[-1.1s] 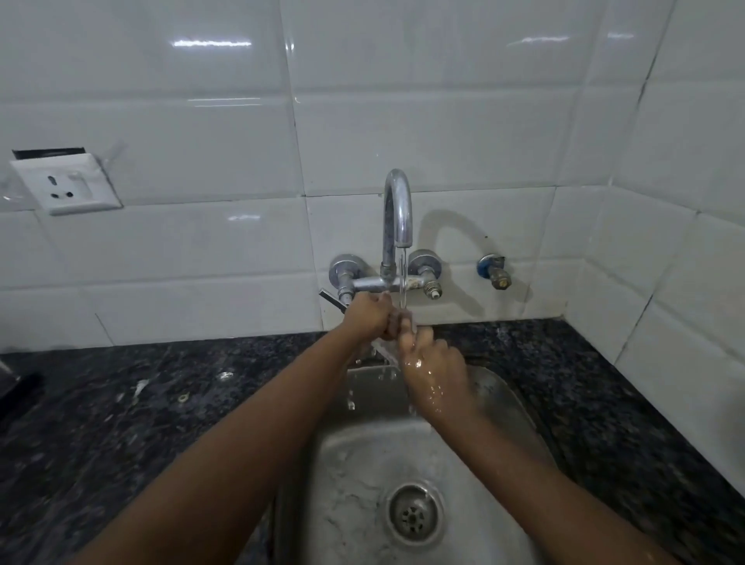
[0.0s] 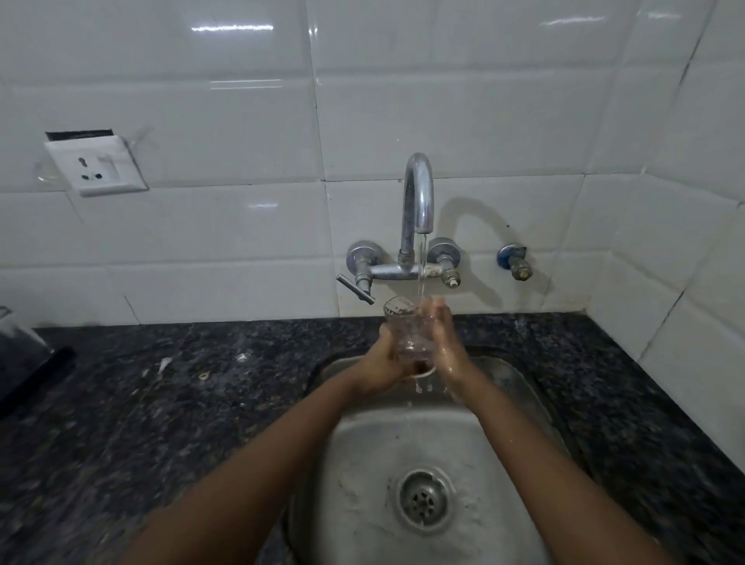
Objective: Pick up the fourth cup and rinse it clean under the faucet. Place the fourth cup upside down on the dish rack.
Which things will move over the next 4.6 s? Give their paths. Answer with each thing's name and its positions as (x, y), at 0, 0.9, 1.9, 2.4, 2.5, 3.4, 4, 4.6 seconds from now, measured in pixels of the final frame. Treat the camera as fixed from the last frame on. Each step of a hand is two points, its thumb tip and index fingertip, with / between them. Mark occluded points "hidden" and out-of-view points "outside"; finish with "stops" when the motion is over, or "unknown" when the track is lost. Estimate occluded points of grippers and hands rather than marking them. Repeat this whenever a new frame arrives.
clear drinking glass: (410, 335) (362, 344) (417, 331) (415, 330) (399, 348) (343, 424) (339, 420) (7, 380)
left hand: (427, 370)/(411, 329) (372, 369)/(342, 313) (373, 277)/(361, 295) (380, 309)/(367, 304) (381, 333)/(411, 356) (374, 447)/(340, 403) (354, 449)/(331, 388) outside
right hand: (439, 295)/(417, 299) (416, 342)/(415, 344) (407, 337)/(419, 324) (410, 339)/(429, 335) (407, 341)/(419, 339) (375, 356)/(361, 369) (343, 479)/(334, 413) outside/(29, 351)

